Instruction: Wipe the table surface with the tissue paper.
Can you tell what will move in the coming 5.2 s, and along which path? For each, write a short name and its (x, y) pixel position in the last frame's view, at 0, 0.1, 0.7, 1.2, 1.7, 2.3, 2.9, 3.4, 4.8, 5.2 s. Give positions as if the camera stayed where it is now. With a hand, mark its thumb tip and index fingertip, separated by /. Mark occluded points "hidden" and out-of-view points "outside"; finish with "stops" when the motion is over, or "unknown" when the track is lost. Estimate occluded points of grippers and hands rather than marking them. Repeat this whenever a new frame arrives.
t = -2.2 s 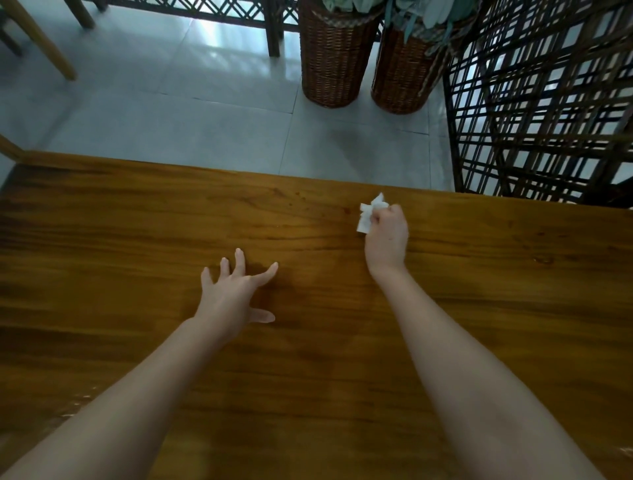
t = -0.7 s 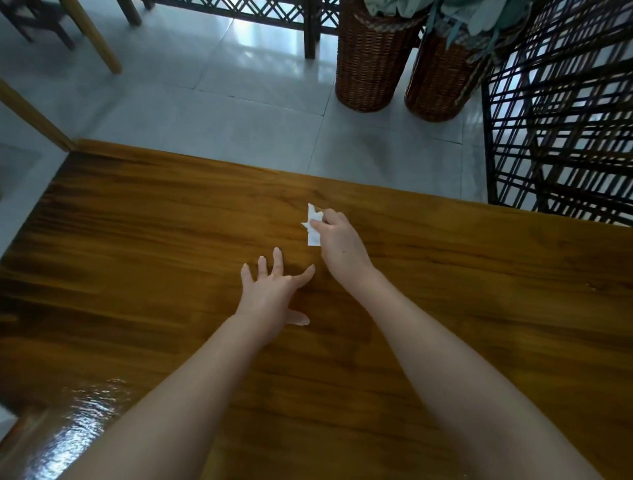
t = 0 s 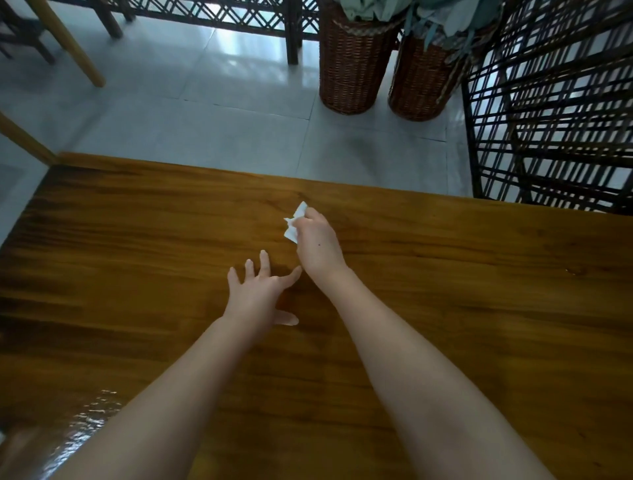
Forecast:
white tissue paper: (296, 222) (322, 219) (365, 220) (380, 214) (356, 208) (396, 239) (400, 339) (394, 451) outside outside
left hand: (293, 314)/(299, 261) (294, 314)/(300, 260) (294, 315)/(300, 259) (293, 315)/(299, 259) (293, 316)/(299, 260) (293, 315)/(298, 259) (309, 384)/(317, 323) (292, 470)/(301, 401) outside outside
right hand: (302, 234)/(293, 221) (328, 230)/(319, 230) (365, 227)/(362, 217) (382, 217)/(377, 209) (360, 213)/(353, 215) (399, 245)/(393, 240) (402, 346)/(393, 338) (398, 461)/(386, 447) outside outside

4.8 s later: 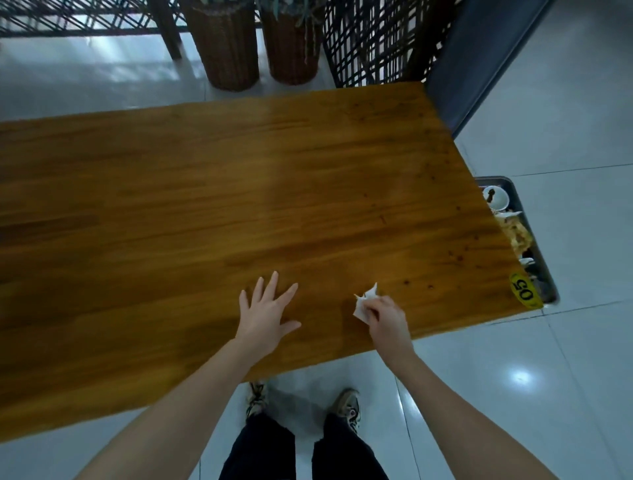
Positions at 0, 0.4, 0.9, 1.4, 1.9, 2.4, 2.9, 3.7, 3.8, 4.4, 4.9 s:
white tissue paper: (365, 303) (457, 283) (418, 281) (501, 266) (464, 250) (459, 245) (450, 232) (367, 186) (370, 189) (471, 197) (442, 182)
left hand: (299, 318)/(295, 278) (339, 310)/(326, 273) (354, 298)/(343, 262) (380, 286)/(367, 251) (382, 274)/(370, 249) (376, 267)/(369, 250) (361, 251)/(353, 226) (350, 227)/(343, 207) (349, 225)/(342, 207) (362, 215)/(358, 200) (372, 205)/(368, 189)
right hand: (368, 307)/(361, 306) (458, 287)/(452, 287) (415, 287)/(407, 289) (500, 271)/(494, 275) (460, 257)/(450, 256) (455, 254)/(445, 254) (448, 238)/(439, 239) (369, 194)/(362, 189) (370, 194)/(363, 192) (473, 204)/(467, 207) (441, 187)/(433, 187)

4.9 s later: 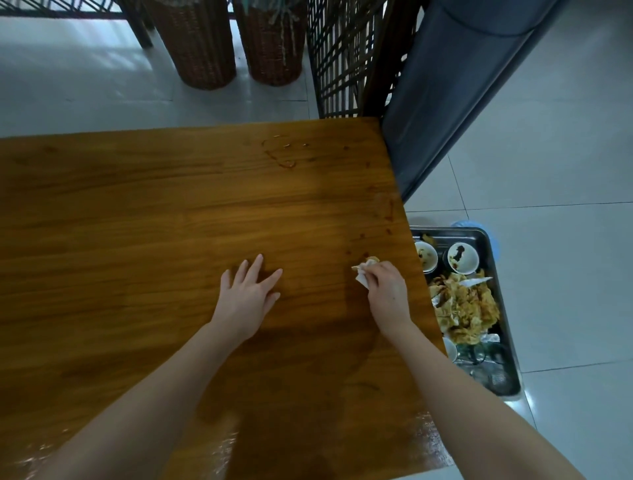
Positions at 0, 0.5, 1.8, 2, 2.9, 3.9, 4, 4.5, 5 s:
white tissue paper: (365, 271) (340, 254) (381, 233) (377, 239) (386, 286) (464, 307) (464, 307) (464, 307) hidden
left hand: (277, 290)/(278, 265) (279, 287)/(280, 264) (273, 288)/(281, 264) (274, 286)/(281, 263) (308, 292)/(299, 262) (292, 315)/(277, 284) (269, 329)/(253, 295) (61, 459)/(53, 422) outside
right hand: (369, 272)/(362, 267) (341, 252)/(335, 248) (383, 228)/(377, 227) (383, 235)/(376, 233) (409, 289)/(399, 288) (437, 280)/(426, 273) (410, 278)/(401, 270) (186, 346)/(184, 329) outside

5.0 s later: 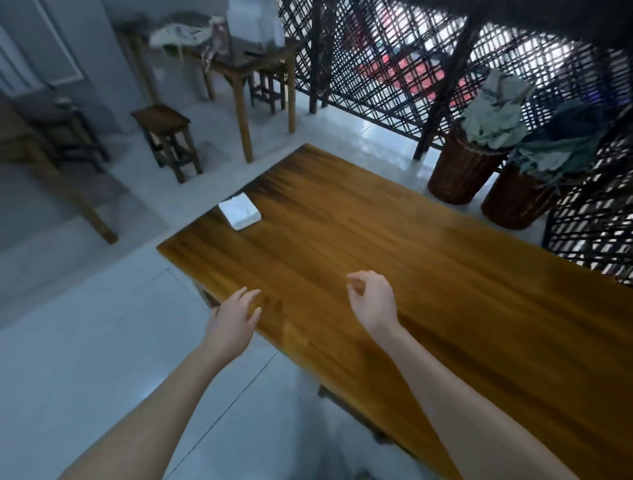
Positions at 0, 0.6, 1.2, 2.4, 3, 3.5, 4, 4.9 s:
white tissue paper: hidden hidden (231, 203) (236, 182) (339, 276) (447, 368) (532, 393) (526, 385)
left hand: (259, 305)/(257, 288) (185, 265)/(186, 256) (165, 230)/(169, 224) (194, 212)/(201, 206) (283, 252)/(291, 241) (355, 300)/(361, 288) (427, 322)/(431, 310) (478, 326)/(472, 316)
right hand: (351, 284)/(347, 275) (261, 223)/(261, 218) (232, 202)/(239, 197) (250, 163)/(251, 166) (368, 262)/(366, 262) (480, 370)/(476, 365) (574, 401)/(575, 399) (533, 390)/(523, 371)

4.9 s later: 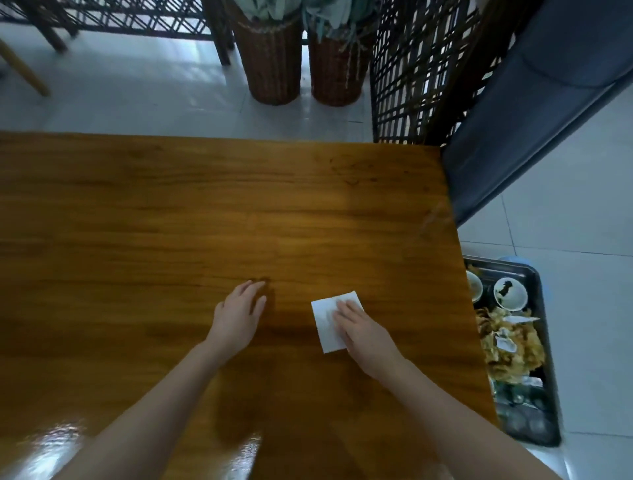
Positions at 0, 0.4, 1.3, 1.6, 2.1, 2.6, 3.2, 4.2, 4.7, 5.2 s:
white tissue paper: (335, 321) (325, 290) (405, 303) (407, 285) (422, 213) (421, 206) (402, 172) (332, 175) (324, 159) (343, 149)
left hand: (263, 294)/(262, 279) (273, 284)/(266, 269) (308, 260)/(304, 247) (316, 252)/(311, 240) (317, 229)/(314, 213) (316, 224)/(313, 196) (312, 237)/(316, 197) stops
right hand: (340, 324)/(331, 305) (344, 296)/(319, 279) (423, 319)/(411, 307) (412, 300)/(406, 288) (425, 212)/(417, 220) (430, 215)/(421, 202) (409, 171)/(406, 170) (334, 176)/(327, 170) (329, 159)/(325, 159) (348, 150)/(344, 149)

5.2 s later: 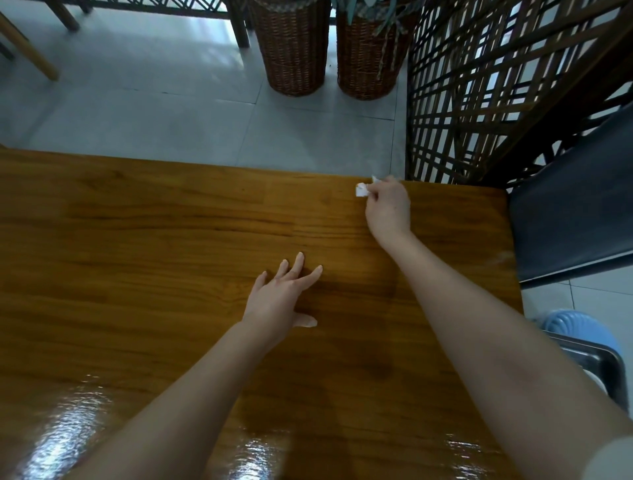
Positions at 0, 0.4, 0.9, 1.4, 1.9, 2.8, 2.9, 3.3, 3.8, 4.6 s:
white tissue paper: (365, 188) (367, 196) (331, 242) (419, 219) (469, 286) (459, 440) (413, 473) outside outside outside
left hand: (311, 319)/(321, 260) (311, 318)/(322, 260) (311, 315)/(322, 260) (310, 317)/(320, 260) (316, 325)/(321, 274) outside/(298, 432) outside/(293, 453) outside outside outside
right hand: (371, 191)/(366, 187) (372, 199)/(367, 192) (339, 261)/(328, 238) (429, 223)/(424, 213) (481, 290)/(472, 281) (476, 448)/(458, 439) outside/(416, 467) outside outside outside

